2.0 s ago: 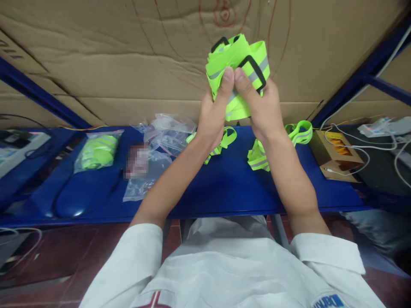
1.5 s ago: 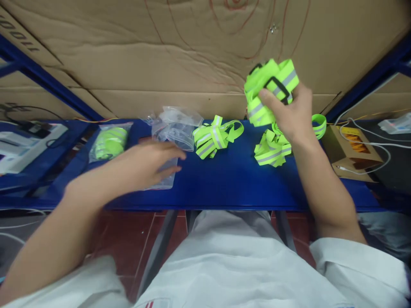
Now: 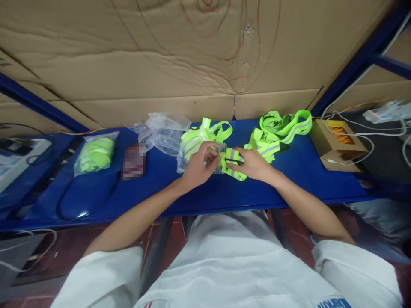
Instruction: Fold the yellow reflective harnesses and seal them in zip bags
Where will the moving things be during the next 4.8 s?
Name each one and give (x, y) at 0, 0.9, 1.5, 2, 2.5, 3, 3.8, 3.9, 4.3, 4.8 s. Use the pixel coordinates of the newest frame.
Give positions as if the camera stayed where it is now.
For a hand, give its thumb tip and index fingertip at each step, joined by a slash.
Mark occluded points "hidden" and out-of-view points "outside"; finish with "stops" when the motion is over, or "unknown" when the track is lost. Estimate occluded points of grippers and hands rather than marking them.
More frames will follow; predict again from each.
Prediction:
yellow reflective harness: (234, 163) (239, 162) (231, 167) (232, 166) (231, 167) (236, 168) (226, 172) (227, 172) (221, 167) (221, 170)
clear zip bag: (196, 157) (199, 161) (200, 163) (202, 163) (200, 165) (203, 169) (199, 172) (199, 173) (194, 169) (195, 169)
left hand: (222, 158)/(218, 148) (217, 178)/(224, 145) (224, 179)/(227, 150) (227, 174)/(229, 147) (225, 173)/(232, 149) (231, 185)/(228, 143) (228, 185)/(231, 148) (229, 182)/(233, 150) (228, 180)/(225, 142) (223, 175)/(235, 153)
right hand: (228, 164)/(232, 158) (232, 164)/(233, 158) (224, 162)/(227, 157) (226, 158)/(234, 154) (224, 155)/(232, 153) (229, 157)/(227, 154) (220, 166)/(221, 164) (222, 164)/(221, 161) (219, 182)/(215, 156) (221, 170)/(214, 156)

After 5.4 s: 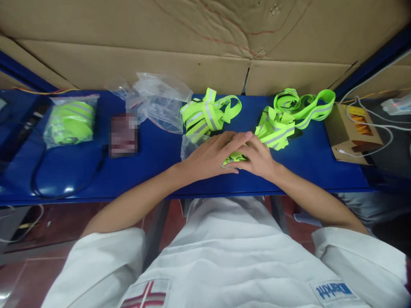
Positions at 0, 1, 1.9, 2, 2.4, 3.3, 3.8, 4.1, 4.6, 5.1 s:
yellow reflective harness: (231, 158) (223, 154) (207, 171) (207, 172) (214, 180) (220, 175) (217, 176) (217, 177) stops
clear zip bag: (204, 152) (203, 153) (210, 169) (211, 171) (214, 177) (219, 172) (217, 175) stops
left hand: (234, 170)/(250, 134) (224, 165)/(235, 129) (227, 171)/(236, 141) (226, 169)/(237, 145) (221, 154)/(214, 153) (209, 150)/(204, 147) (212, 149)/(209, 152) (211, 150)/(211, 151) (212, 152)/(208, 153) (219, 152)/(218, 154)
right hand: (225, 165)/(226, 149) (229, 158)/(229, 140) (230, 188)/(232, 184) (232, 188)/(234, 185) (239, 163)/(240, 163) (234, 155)/(230, 151) (234, 156)/(243, 158) (232, 157)/(242, 157) (233, 160)/(241, 158) (232, 161)/(236, 157)

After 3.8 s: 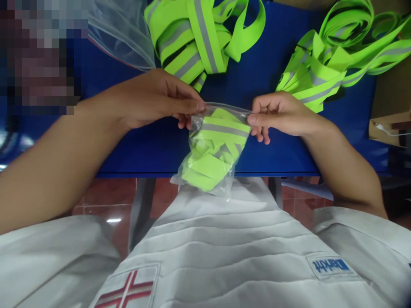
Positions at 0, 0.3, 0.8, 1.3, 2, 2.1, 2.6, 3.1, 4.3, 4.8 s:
yellow reflective harness: (215, 150) (214, 151) (214, 153) (217, 155) (214, 160) (214, 159) (213, 158) (214, 156) (216, 161) (221, 164)
clear zip bag: (215, 149) (213, 149) (213, 150) (217, 152) (213, 155) (213, 155) (213, 153) (214, 153) (216, 156) (221, 160)
left hand: (208, 107)/(204, 111) (207, 108)/(207, 110) (208, 112)/(201, 113) (221, 114)/(218, 116) (223, 129)/(225, 122) (223, 127)/(226, 121) (222, 124)/(221, 119) (223, 122)/(222, 116) (225, 129)/(225, 123) (232, 132)/(233, 124)
right hand: (246, 124)/(256, 126) (243, 124)/(254, 125) (242, 129)/(252, 126) (240, 131)/(246, 125) (235, 133)/(240, 130) (236, 133)/(240, 130) (246, 134)/(251, 130) (247, 130)/(258, 129) (242, 134)/(251, 130) (241, 136)/(245, 133)

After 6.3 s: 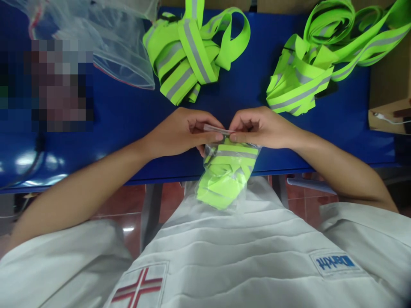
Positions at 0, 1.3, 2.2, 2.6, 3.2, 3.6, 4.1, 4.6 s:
yellow reflective harness: (227, 173) (227, 176) (226, 174) (223, 163) (260, 73) outside (320, 12) (320, 12)
clear zip bag: (227, 169) (227, 172) (226, 171) (223, 158) (268, 59) outside (330, 2) (330, 2)
yellow reflective harness: (189, 55) (189, 55) (189, 55) (189, 55) (187, 48) (188, 50) (231, 134) (223, 126)
left hand: (228, 139)/(223, 136) (225, 136)/(223, 139) (227, 132)/(220, 135) (219, 116)/(212, 125) (197, 99)/(182, 45) (179, 74)/(170, 46) (209, 134)/(220, 100) (197, 106)/(200, 83)
right hand: (228, 141)/(232, 137) (226, 140)/(227, 139) (221, 138)/(229, 137) (232, 132)/(230, 130) (342, 26)/(311, 57) outside (238, 117)/(226, 92) (233, 136)/(230, 75)

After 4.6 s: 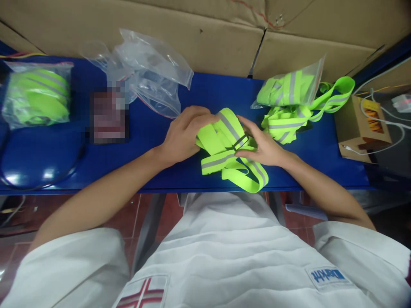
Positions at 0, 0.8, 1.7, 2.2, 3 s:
yellow reflective harness: (229, 148) (237, 135) (238, 126) (235, 136) (239, 135)
right hand: (236, 156)/(236, 116) (232, 165)/(220, 147) (253, 127)/(250, 118) (233, 151)/(230, 125) (241, 141)/(226, 131)

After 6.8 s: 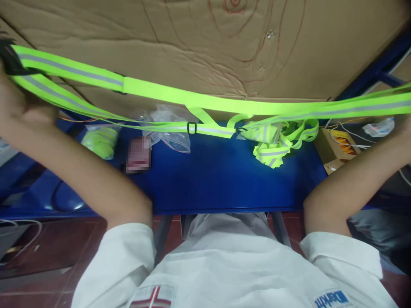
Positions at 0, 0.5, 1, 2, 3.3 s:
yellow reflective harness: hidden hidden (224, 154) (229, 147) (230, 116)

